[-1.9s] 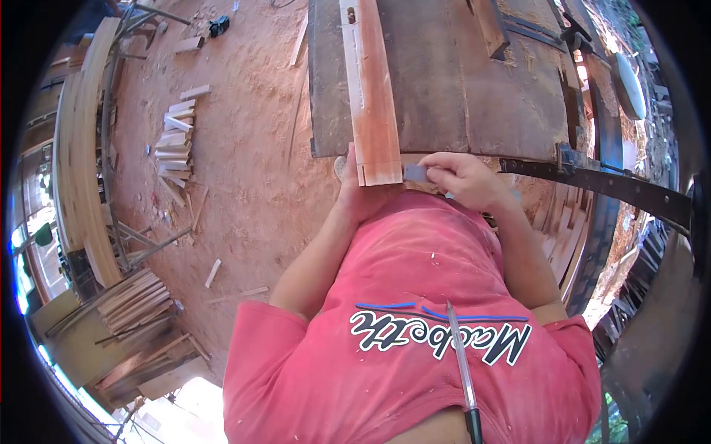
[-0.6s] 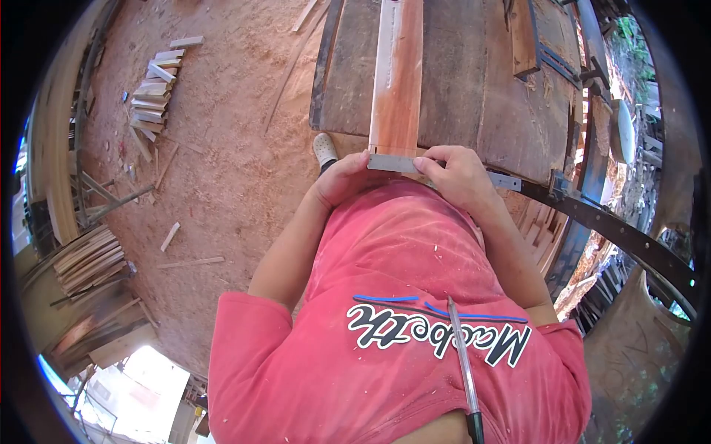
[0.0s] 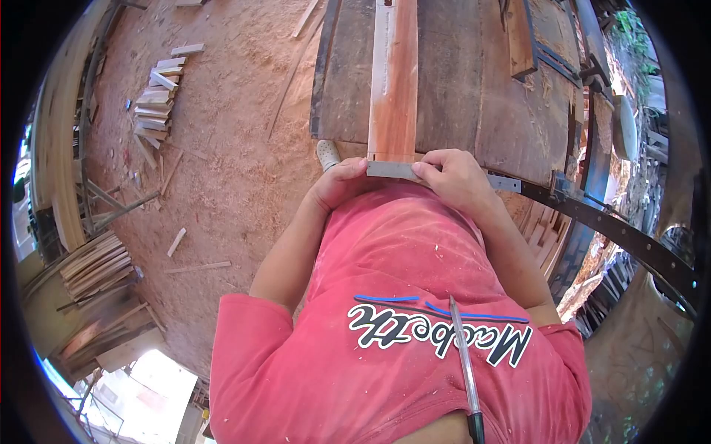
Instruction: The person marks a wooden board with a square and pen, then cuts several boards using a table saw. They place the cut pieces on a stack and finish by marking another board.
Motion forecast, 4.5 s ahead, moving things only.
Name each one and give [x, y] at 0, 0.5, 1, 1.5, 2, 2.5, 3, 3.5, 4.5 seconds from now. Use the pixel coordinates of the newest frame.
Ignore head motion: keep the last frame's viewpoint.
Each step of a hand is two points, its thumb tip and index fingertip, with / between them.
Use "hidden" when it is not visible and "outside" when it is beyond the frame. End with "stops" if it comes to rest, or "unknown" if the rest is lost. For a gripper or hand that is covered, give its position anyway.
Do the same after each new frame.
reddish wooden board with two mortises: [394, 69] [393, 77] [394, 74] outside outside outside outside [347, 31] hidden
steel ruler: [444, 175] [444, 185] [446, 183] [507, 181] [586, 171] hidden hidden hidden hidden
left hand: [363, 159]/[395, 166] [361, 167]/[389, 169] [365, 165]/[381, 173] [420, 173]/[408, 167] [505, 187]/[485, 196] [388, 40]/[391, 50] [424, 123]/[390, 106] [330, 248]/[304, 212] [474, 51]/[460, 27]
right hand: [423, 167]/[427, 166] [423, 179]/[425, 177] [422, 176]/[427, 178] [455, 187]/[458, 178] [602, 178]/[592, 159] unknown

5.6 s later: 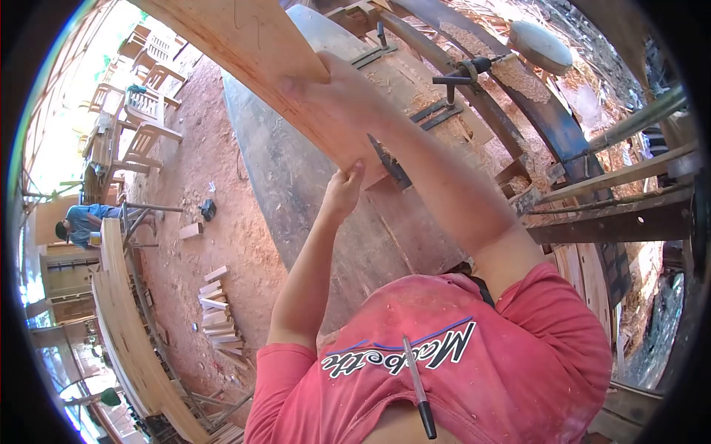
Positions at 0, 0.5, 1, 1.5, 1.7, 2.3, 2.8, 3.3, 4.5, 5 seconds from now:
reddish wooden board with two mortises: [267, 55] [295, 76] [307, 77] [317, 87] [319, 86] [321, 92] [321, 90] [317, 83] [309, 68] [307, 60]
left hand: [360, 161]/[360, 169] [360, 158]/[360, 169] [353, 149]/[358, 156] [350, 137]/[352, 149] [347, 131]/[350, 143] [342, 121]/[347, 133] [336, 114]/[342, 127] [330, 106]/[335, 119] [312, 80]/[317, 95] [307, 73]/[311, 86]
right hand: [281, 95]/[293, 71] [296, 98]/[309, 77] [291, 99]/[304, 82] [293, 78]/[297, 71] [290, 69]/[294, 60] [284, 58]/[285, 52] [277, 52]/[279, 41] [274, 47]/[275, 39] [263, 29]/[267, 32] [262, 22]/[267, 25]

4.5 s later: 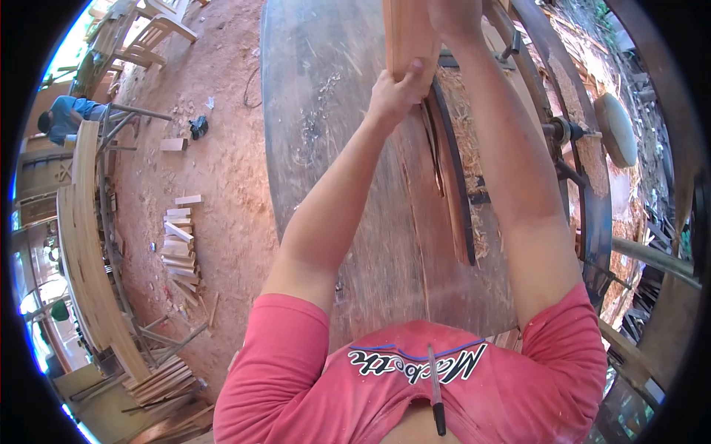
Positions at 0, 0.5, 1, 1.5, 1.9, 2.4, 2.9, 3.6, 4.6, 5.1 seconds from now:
reddish wooden board with two mortises: [409, 33] [406, 19] outside [260, 156] [319, 221] [349, 213] [356, 269] [351, 246] stops
left hand: [422, 62]/[408, 78] [409, 42]/[399, 56] [356, 74]/[348, 67] [298, 339]/[304, 327] [327, 397]/[315, 383] [336, 353]/[372, 347] [335, 353]/[370, 346] [263, 381]/[282, 368] [361, 360]/[361, 357] [356, 351]/[369, 361]
right hand: outside outside outside [234, 288]/[254, 270] [304, 307]/[314, 294] outside/[439, 440] outside outside unknown

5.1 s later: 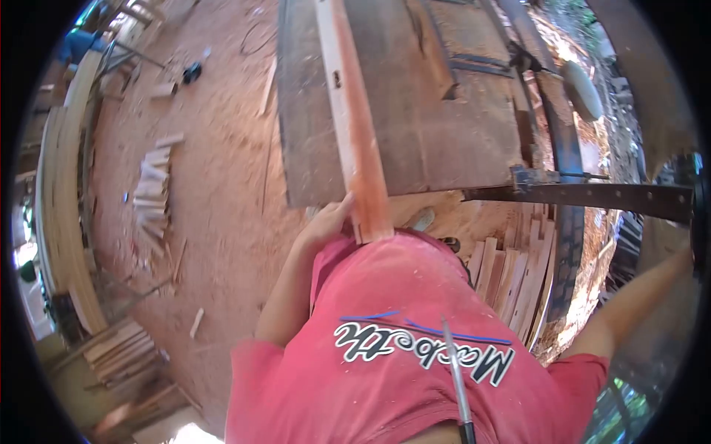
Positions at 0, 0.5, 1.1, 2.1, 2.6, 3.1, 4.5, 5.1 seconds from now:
reddish wooden board with two mortises: [350, 100] [355, 114] [355, 134] stops
steel ruler: hidden hidden [433, 200] [417, 197] [417, 195] [417, 194] [418, 205] [417, 202]
left hand: [350, 193]/[360, 221] [352, 189]/[365, 214] [324, 206]/[342, 214] [334, 211]/[347, 214] [326, 205]/[346, 210] [328, 207]/[346, 215] stops

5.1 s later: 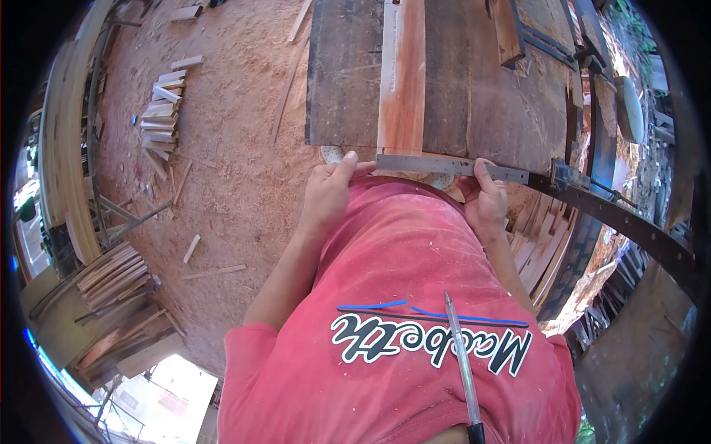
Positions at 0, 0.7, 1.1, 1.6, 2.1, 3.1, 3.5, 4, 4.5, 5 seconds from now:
reddish wooden board with two mortises: [402, 73] [402, 73] [402, 73] [402, 73] [402, 73] outside outside outside [433, 58] [438, 179]
steel ruler: [453, 166] [455, 164] [589, 236] [674, 315] hidden hidden hidden hidden hidden hidden
left hand: [351, 155]/[372, 166] [354, 146]/[371, 160] [379, 135]/[374, 164] [375, 126]/[395, 145] [384, 127]/[397, 146] [399, 132]/[406, 144] [403, 144]/[403, 146] [400, 132]/[407, 145] [431, 250]/[434, 248] [413, 211]/[432, 218]
right hand: [483, 163]/[478, 161] [488, 161]/[481, 160] [631, 244]/[616, 230] unknown

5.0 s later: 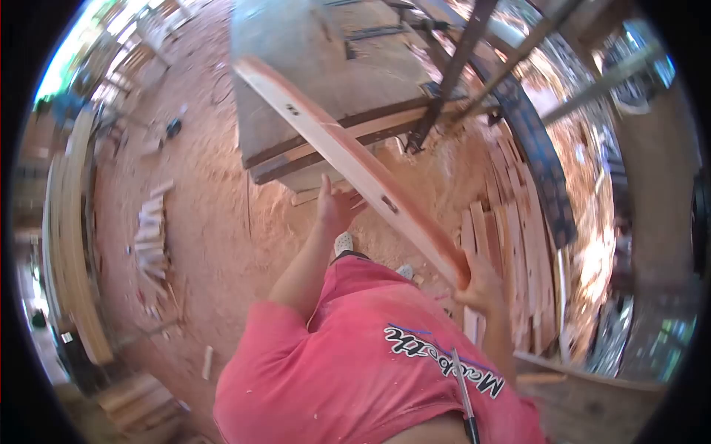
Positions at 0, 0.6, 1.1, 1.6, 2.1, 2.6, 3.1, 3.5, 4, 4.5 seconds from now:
reddish wooden board with two mortises: [355, 164] [327, 265] [300, 256] [252, 200] [246, 190] [264, 207] stops
left hand: [331, 178]/[358, 185] [329, 268]/[352, 259] [280, 242]/[295, 241] [281, 251]/[273, 255] [267, 242]/[259, 244] [304, 322]/[300, 324] [291, 339]/[288, 342] [302, 348]/[302, 352] [294, 338]/[296, 341] [286, 340]/[292, 343]
right hand: [456, 289]/[464, 250] [474, 343]/[467, 303] [359, 307]/[354, 287] [290, 278]/[294, 277] [399, 302]/[403, 303] [388, 302]/[390, 301] [427, 284]/[427, 283] [444, 281]/[442, 279] [452, 310]/[450, 310] [447, 305]/[446, 306]

